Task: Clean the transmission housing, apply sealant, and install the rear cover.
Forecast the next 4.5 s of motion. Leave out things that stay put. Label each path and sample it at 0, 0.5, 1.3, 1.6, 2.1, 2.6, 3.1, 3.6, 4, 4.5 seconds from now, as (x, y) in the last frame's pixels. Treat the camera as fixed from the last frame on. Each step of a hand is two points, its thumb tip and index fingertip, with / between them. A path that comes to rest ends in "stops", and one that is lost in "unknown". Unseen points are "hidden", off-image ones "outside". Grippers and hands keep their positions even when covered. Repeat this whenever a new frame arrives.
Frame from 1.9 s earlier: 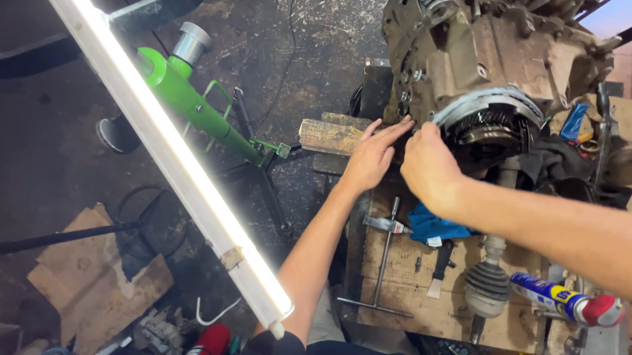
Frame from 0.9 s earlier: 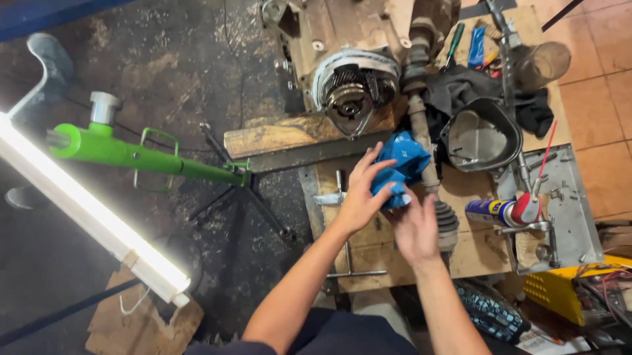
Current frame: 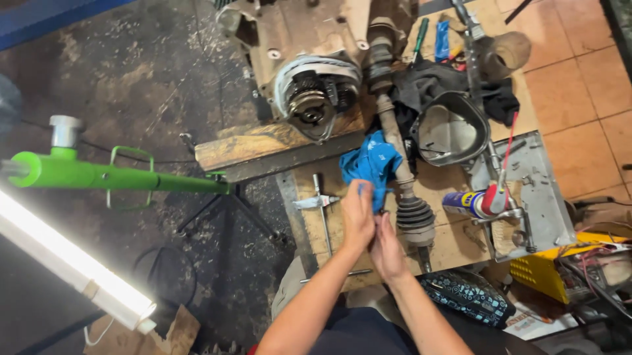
blue rag: (371, 166) (371, 164) (366, 173) (366, 179) (362, 182) (364, 146) (385, 207) stops
black metal transmission cover: (450, 129) (450, 129) (459, 130) (455, 133) (465, 129) (421, 188) (373, 262) (365, 212) (347, 164) (327, 129)
left hand: (366, 183)/(371, 187) (373, 169)/(382, 186) (428, 127)/(417, 124) (427, 126)/(418, 125) (421, 120)/(414, 123) (377, 171)/(376, 173) (327, 224)/(328, 215) (322, 247)/(310, 212) (327, 212)/(288, 160) (306, 169)/(276, 130)
right hand: (386, 213)/(359, 205) (382, 217)/(374, 216) (397, 235)/(400, 215) (396, 231)/(397, 223) (380, 230)/(375, 223) (368, 241)/(369, 226) (436, 311)/(421, 214) (427, 183)/(384, 182) (403, 142)/(371, 146) (377, 125)/(366, 107)

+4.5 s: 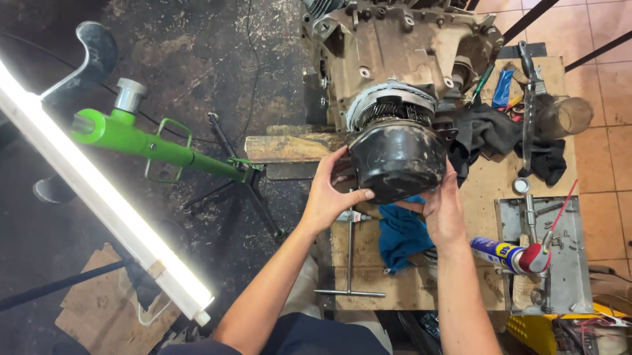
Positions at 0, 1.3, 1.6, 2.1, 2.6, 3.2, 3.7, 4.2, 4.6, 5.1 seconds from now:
black metal transmission cover: (398, 160) (392, 132) (394, 130) (396, 129) (393, 122) stops
left hand: (373, 196)/(345, 148) (371, 174)/(342, 135) (372, 173)/(343, 134) (375, 172)/(346, 134) (376, 162)/(343, 129) (377, 160)/(342, 127) (376, 160)/(342, 129) (377, 158)/(343, 130) stops
right hand: (457, 171)/(440, 148) (445, 137)/(440, 127) (444, 133)/(439, 124) (445, 131)/(444, 120) (434, 128)/(439, 116) (428, 125)/(436, 114) (424, 123)/(436, 112) stops

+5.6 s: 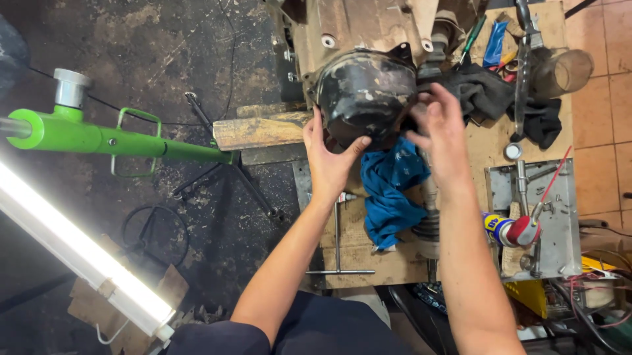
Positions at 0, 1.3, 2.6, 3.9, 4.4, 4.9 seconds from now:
blue rag: (392, 192) (524, 136) (482, 115) stops
black metal transmission cover: (365, 97) (363, 110) (365, 108) (372, 107) (374, 109) (364, 99)
steel bolt: hidden (371, 228) (371, 228) hidden (391, 220) (418, 201)
left hand: (368, 139)/(311, 108) (369, 145)/(322, 112) (366, 142)/(316, 110) (377, 144)/(329, 111) (379, 146)/(328, 111) (370, 141)/(313, 107)
right hand: (434, 104)/(435, 85) (530, 179)/(553, 147) (381, 201)/(386, 197) (363, 218)/(368, 207) (396, 216)/(395, 208) (427, 202)/(429, 183)

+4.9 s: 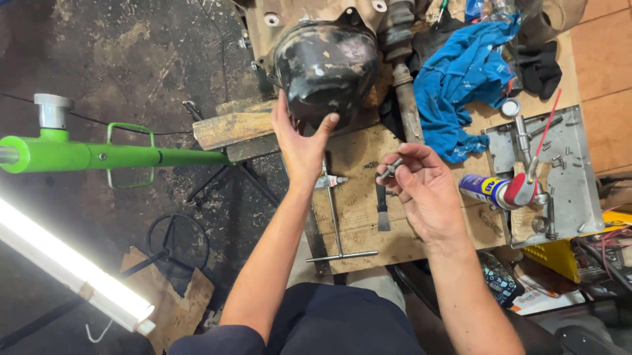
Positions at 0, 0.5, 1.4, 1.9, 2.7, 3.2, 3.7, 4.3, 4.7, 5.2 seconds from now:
steel bolt: (389, 170) (377, 141) (373, 79) (375, 52) (344, 15) (342, 14) hidden hidden hidden hidden
left hand: (337, 116)/(277, 91) (333, 113)/(273, 86) (324, 107)/(273, 84) (332, 111)/(270, 84) stops
right hand: (399, 170)/(401, 150) (391, 133)/(389, 122) (379, 92)/(387, 52) (380, 62)/(394, 52) (348, 25)/(353, 20) (345, 20)/(354, 18) (348, 13)/(354, 24) (349, 11)/(357, 22) (351, 7)/(359, 22) (342, 17)/(357, 20)

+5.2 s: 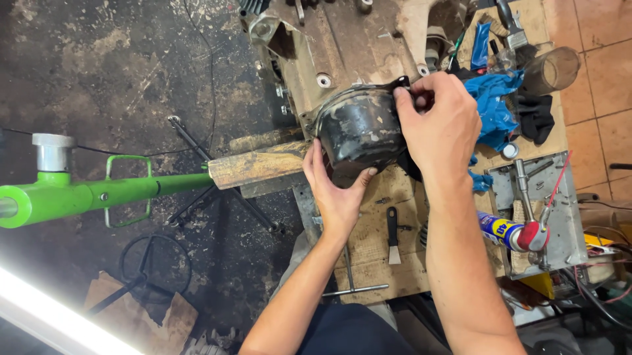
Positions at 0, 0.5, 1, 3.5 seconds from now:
right hand: (402, 91)/(416, 95) (399, 93)/(421, 86) (414, 85)/(420, 99) (437, 104)/(447, 113)

